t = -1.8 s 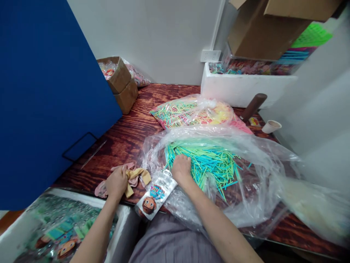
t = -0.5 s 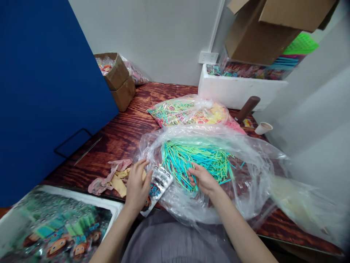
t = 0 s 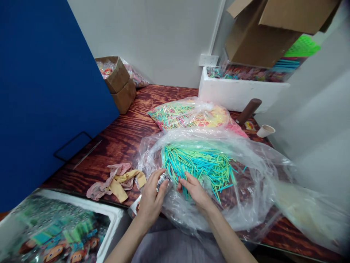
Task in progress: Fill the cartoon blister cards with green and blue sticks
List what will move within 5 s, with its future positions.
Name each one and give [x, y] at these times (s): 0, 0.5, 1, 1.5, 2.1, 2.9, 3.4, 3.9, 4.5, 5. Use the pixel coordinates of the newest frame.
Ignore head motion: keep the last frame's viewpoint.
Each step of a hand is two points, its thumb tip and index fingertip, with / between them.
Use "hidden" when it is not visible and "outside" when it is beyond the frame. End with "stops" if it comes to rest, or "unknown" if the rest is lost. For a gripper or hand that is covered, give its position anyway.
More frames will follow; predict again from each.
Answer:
cartoon girl packet: [161, 184] [161, 184] [161, 184] [154, 196] [154, 195] [157, 198] [158, 202] [158, 206] [160, 211] [166, 210]
bunch of green and blue sticks: [183, 184] [180, 186] [188, 190] [188, 190] [188, 189] [187, 189] [187, 189] [187, 190] [187, 190] [191, 172]
left hand: [165, 181]/[166, 170] [169, 184]/[172, 174] [151, 178]/[150, 178] [141, 177]/[143, 177] [148, 181]/[148, 180] [156, 186]/[155, 184] [161, 188]/[162, 186] [162, 191]/[162, 189] [165, 194]/[166, 193] [171, 192]/[173, 191]
right hand: [180, 179]/[181, 182] [179, 189]/[175, 189] [183, 189]/[178, 190] [183, 189]/[178, 190] [183, 189]/[179, 190] [183, 190]/[178, 189] [182, 190]/[179, 190] [182, 189]/[179, 189] [182, 189]/[179, 188] [192, 167]/[187, 167]

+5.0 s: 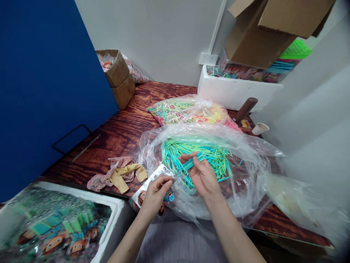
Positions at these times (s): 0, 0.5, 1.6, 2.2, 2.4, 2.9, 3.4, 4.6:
cartoon girl packet: [168, 197] [163, 202] [166, 205] [169, 205] [170, 205] [172, 202] [176, 206] [174, 202]
bunch of green and blue sticks: [192, 161] [192, 171] [187, 175] [189, 171] [189, 168] [181, 180] [177, 197] [179, 191]
left hand: [172, 181]/[174, 181] [168, 186]/[168, 185] [169, 190]/[171, 189] [172, 188]/[174, 187] [173, 188]/[175, 188] [172, 189]/[172, 184] [177, 200]/[179, 197] [177, 198]/[177, 202]
right hand: [193, 157]/[189, 158] [187, 168]/[182, 168] [182, 173]/[177, 172] [191, 164]/[190, 164] [191, 163]/[190, 163] [181, 183]/[182, 167] [180, 192]/[172, 187] [189, 175]/[192, 167]

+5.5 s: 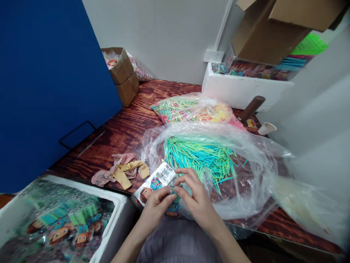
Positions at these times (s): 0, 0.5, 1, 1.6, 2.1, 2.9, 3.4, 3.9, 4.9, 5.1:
cartoon girl packet: [174, 205] [172, 202] [174, 185] [160, 185] [149, 165] [151, 150] [148, 148] stops
bunch of green and blue sticks: [174, 200] [174, 195] [174, 182] [161, 180] [149, 161] [152, 142] stops
bunch of green and blue sticks: hidden hidden hidden hidden hidden hidden [195, 146] [190, 155] [187, 168] [186, 171]
left hand: [177, 194]/[178, 201] [175, 191]/[177, 194] [175, 179]/[179, 183] [159, 166]/[163, 170] [150, 148]/[151, 150] [154, 131]/[153, 134] [150, 133]/[148, 132] [163, 154]/[163, 147] [196, 185]/[202, 168] [195, 187]/[202, 169]
right hand: [177, 185]/[175, 188] [180, 185]/[176, 188] [174, 177]/[171, 172] [192, 151]/[190, 152] [189, 154]/[187, 156] [186, 145]/[184, 145] [196, 146]/[190, 145] [190, 153]/[187, 156] unknown

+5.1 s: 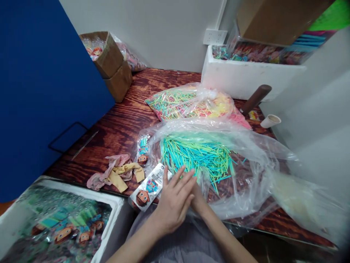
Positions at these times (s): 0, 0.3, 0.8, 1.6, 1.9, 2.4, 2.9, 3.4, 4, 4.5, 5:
bunch of green and blue sticks: [183, 173] [181, 178] [185, 182] [187, 181] [187, 182] [186, 181] [186, 181] [185, 182] [186, 182] [185, 181] [194, 162]
left hand: [191, 193]/[198, 175] [178, 184]/[179, 167] [157, 177]/[154, 169] [152, 173]/[152, 175] [150, 173]/[151, 175] [151, 175]/[151, 174] [152, 174]/[154, 173] [149, 174]/[151, 171] [150, 176]/[153, 171] [149, 173]/[150, 175] [152, 183]/[155, 182]
right hand: [185, 180]/[181, 171] [180, 181]/[175, 179] [182, 183]/[176, 184] [181, 182]/[178, 182] [181, 183]/[177, 182] [181, 183]/[178, 182] [181, 182]/[177, 181] [181, 182]/[177, 181] [180, 182]/[176, 181] [180, 182]/[177, 181] [193, 159]/[192, 158]

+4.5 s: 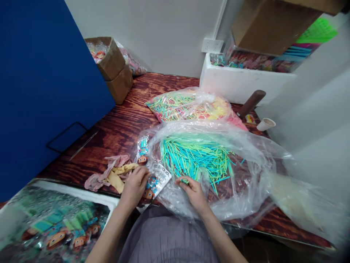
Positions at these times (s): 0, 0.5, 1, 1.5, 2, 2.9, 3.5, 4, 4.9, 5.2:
cartoon girl packet: [154, 184] [153, 182] [152, 187] [151, 188] [150, 190] [150, 190] [147, 190] [134, 175] [142, 149] [140, 150]
bunch of green and blue sticks: [184, 181] [193, 161] [172, 163] [173, 169] [164, 176] [158, 182] [152, 188] [138, 171] [144, 143] [144, 145]
left hand: [148, 173]/[149, 175] [151, 182]/[155, 182] [155, 183]/[157, 185] [154, 185]/[156, 189] [155, 187]/[158, 188] [152, 185]/[157, 181] [152, 186]/[156, 183] [135, 167]/[138, 167] [139, 141]/[142, 142] [139, 145]/[140, 141]
right hand: [179, 182]/[176, 182] [192, 157]/[191, 157] [176, 154]/[173, 156] [177, 162]/[174, 163] [165, 172]/[162, 175] [168, 184]/[167, 165] [159, 187]/[154, 187] [166, 174]/[162, 170] [174, 156]/[173, 155] [178, 154]/[177, 154]

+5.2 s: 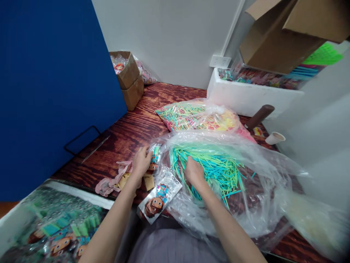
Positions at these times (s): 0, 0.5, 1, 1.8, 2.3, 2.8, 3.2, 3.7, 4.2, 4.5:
cartoon girl packet: [160, 197] [160, 197] [160, 197] [160, 197] [160, 197] [160, 197] [170, 193] stops
bunch of green and blue sticks: [186, 165] [202, 161] [195, 176] [191, 183] [192, 182] [202, 179] [212, 177] [208, 188] [204, 190] [203, 190]
left hand: [151, 151]/[152, 147] [165, 158]/[167, 155] [194, 163]/[196, 156] [194, 189]/[196, 173] [167, 190]/[165, 180] [162, 188]/[161, 188] [161, 190]/[162, 191] [159, 188]/[161, 183] [163, 188]/[163, 188] [164, 186]/[165, 190]
right hand: [189, 164]/[187, 163] [200, 159]/[200, 163] [193, 178]/[192, 181] [186, 184]/[182, 178] [189, 182]/[184, 182] [200, 177]/[198, 182] [209, 176]/[205, 177] [204, 187]/[197, 185] [201, 189]/[194, 186] [199, 189]/[193, 187]

